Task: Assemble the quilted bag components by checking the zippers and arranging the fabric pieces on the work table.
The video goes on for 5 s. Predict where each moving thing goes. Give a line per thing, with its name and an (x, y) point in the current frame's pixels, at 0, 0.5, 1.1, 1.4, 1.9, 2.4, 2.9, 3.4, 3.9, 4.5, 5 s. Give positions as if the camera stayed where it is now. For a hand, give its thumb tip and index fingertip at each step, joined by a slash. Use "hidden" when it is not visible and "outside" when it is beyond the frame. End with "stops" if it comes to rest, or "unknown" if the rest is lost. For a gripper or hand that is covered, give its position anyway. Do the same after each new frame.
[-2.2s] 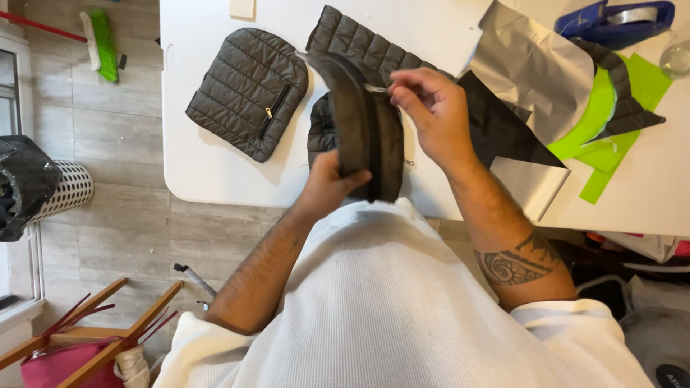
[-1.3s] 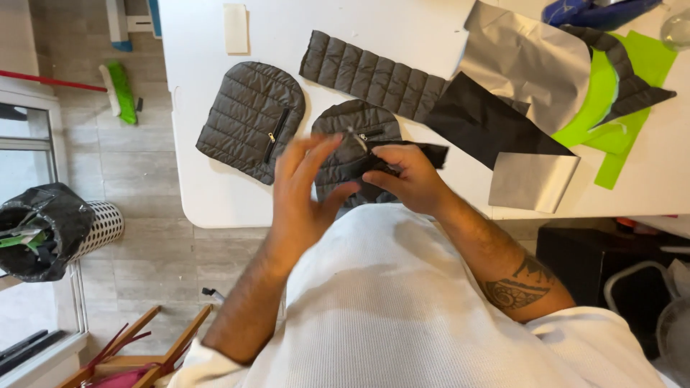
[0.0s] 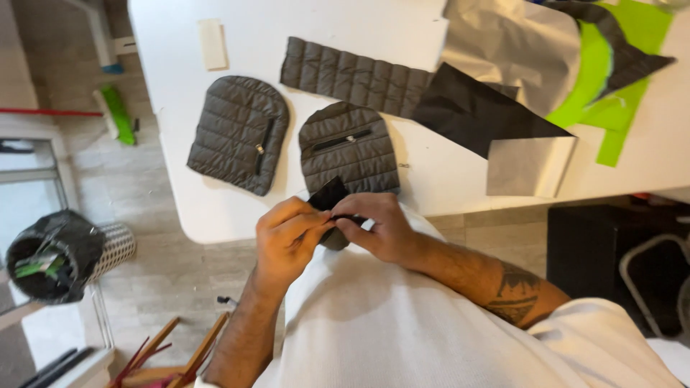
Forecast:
dark quilted zipper strip: (332, 210) (336, 200) (348, 202) (324, 213) (303, 213) (271, 206) (257, 217) (272, 222) (325, 233) (301, 210) (289, 205)
metal zipper slider: (404, 165) (404, 165) (404, 165) (404, 165) (397, 149) (318, 207) (303, 221) (311, 229) (321, 227) (316, 230) (318, 238)
left hand: (333, 215)/(330, 216) (336, 205)/(338, 215) (338, 216)/(331, 196) (318, 222)/(309, 214) (304, 218)/(298, 208) (309, 211)/(310, 204) (302, 219)/(302, 215) (300, 226)/(302, 224) (306, 225)/(308, 228) (302, 225)/(305, 233) (308, 231)/(311, 240)
right hand: (335, 221)/(328, 216) (343, 207)/(337, 210) (396, 154)/(386, 168) (418, 166)/(417, 158) (400, 149)/(399, 145) (319, 210)/(317, 206) (305, 218)/(301, 220) (315, 225)/(317, 205) (332, 218)/(338, 212) (326, 228)/(327, 206) (313, 236)/(311, 231)

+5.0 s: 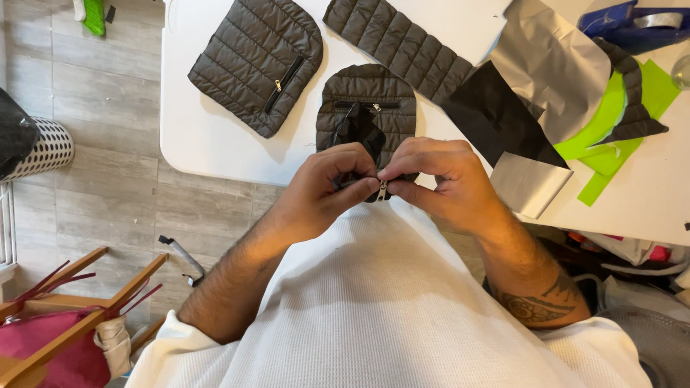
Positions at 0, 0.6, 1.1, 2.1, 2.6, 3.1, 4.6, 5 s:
dark quilted zipper strip: (363, 145) (365, 150) (370, 162) (371, 154) (379, 154) (370, 152) (377, 160) (378, 156)
right hand: (384, 185)/(382, 179) (384, 190)/(384, 188) (384, 194)/(381, 189) (386, 192)/(393, 182) (388, 191)/(406, 170) (383, 198)/(393, 181) (383, 191)/(393, 178) (383, 190)/(395, 175)

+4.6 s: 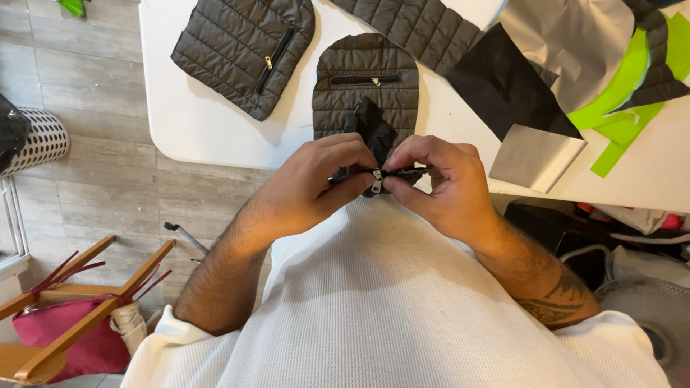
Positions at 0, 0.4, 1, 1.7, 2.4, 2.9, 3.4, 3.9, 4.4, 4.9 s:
metal zipper slider: (377, 181) (374, 174) (379, 166) (378, 184) (380, 195) (378, 201) (382, 191) (381, 184) stops
left hand: (370, 173)/(373, 179) (368, 167)/(374, 173) (372, 157)/(376, 164) (372, 175)/(374, 186) (375, 184)/(374, 195) (376, 188)/(372, 200) (380, 177)/(375, 185) (374, 172)/(382, 174) stops
right hand: (382, 179)/(392, 165) (382, 178)/(394, 162) (390, 172)/(399, 161) (391, 185)/(402, 152) (381, 193)/(382, 188) (377, 195)/(381, 197) (377, 183)/(383, 188) (380, 175)/(382, 175) (384, 181)/(388, 167) (383, 182)/(393, 169)

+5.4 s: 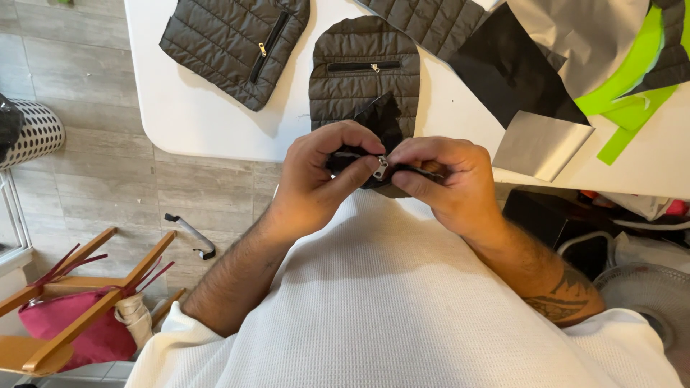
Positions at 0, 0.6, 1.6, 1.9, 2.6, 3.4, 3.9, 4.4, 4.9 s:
dark quilted zipper strip: (382, 148) (389, 142) (370, 135) (373, 136) (373, 136) (373, 135) (366, 136) stops
metal zipper slider: (381, 167) (385, 161) (377, 176) (376, 180) (378, 182) (378, 183) (378, 182) (382, 183) (387, 187)
left hand: (374, 155)/(379, 151) (382, 148)/(385, 146) (379, 161)/(388, 164) (381, 166)/(389, 168) (378, 167)/(386, 169) (372, 178)/(371, 171) (375, 169)/(382, 174) (371, 179)/(375, 169) (378, 181)/(373, 171)
right hand: (387, 178)/(394, 163) (393, 163)/(405, 152) (386, 177)/(414, 150) (383, 180)/(405, 159) (384, 174)/(390, 160) (383, 172)/(383, 171) (384, 181)/(400, 163) (385, 177)/(389, 169) (392, 178)/(389, 176)

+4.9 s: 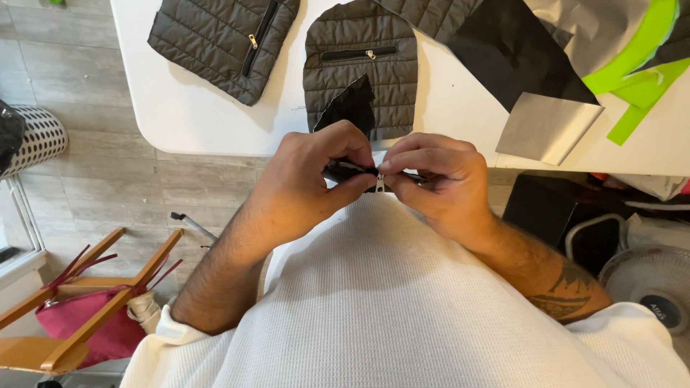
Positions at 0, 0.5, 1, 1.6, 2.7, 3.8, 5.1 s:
left hand: (370, 176)/(364, 166) (367, 167)/(385, 154) (374, 176)/(377, 160) (367, 176)/(367, 166) (374, 172)/(381, 175) (372, 163)/(378, 164) (377, 171)/(374, 162)
right hand: (386, 172)/(382, 170) (384, 177)/(387, 155) (387, 167)/(388, 161) (384, 175)/(384, 159) (379, 185)/(386, 165) (382, 177)/(404, 146) (373, 167)/(376, 175)

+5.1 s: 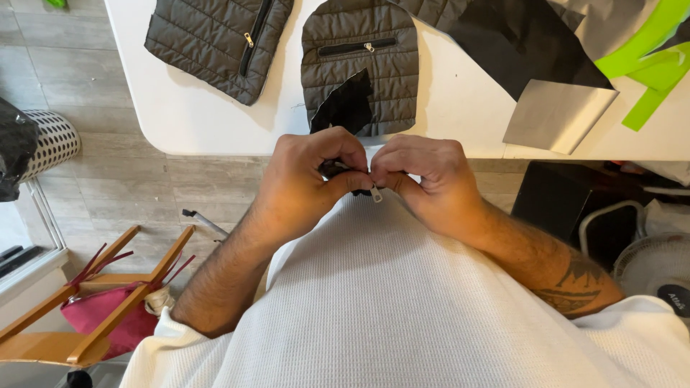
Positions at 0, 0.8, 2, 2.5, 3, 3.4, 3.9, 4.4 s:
dark quilted zipper strip: (345, 125) (348, 129) (371, 153) (379, 163) (389, 160) (388, 160) (363, 133) (378, 140)
metal zipper slider: (375, 192) (374, 188) (393, 173) (391, 166) (384, 160) (376, 160) (377, 174) (382, 179)
left hand: (371, 176)/(367, 167) (368, 177)/(366, 167) (394, 174)/(399, 145) (390, 159)/(391, 151) (373, 150)/(371, 146) (363, 142)/(361, 138) (374, 156)/(371, 160) (379, 159)/(380, 168)
right hand: (366, 172)/(369, 180) (370, 173)/(370, 180) (396, 172)/(406, 144) (396, 167)/(409, 148) (397, 159)/(410, 149) (397, 156)/(411, 142) (386, 171)/(416, 133) (391, 178)/(405, 141)

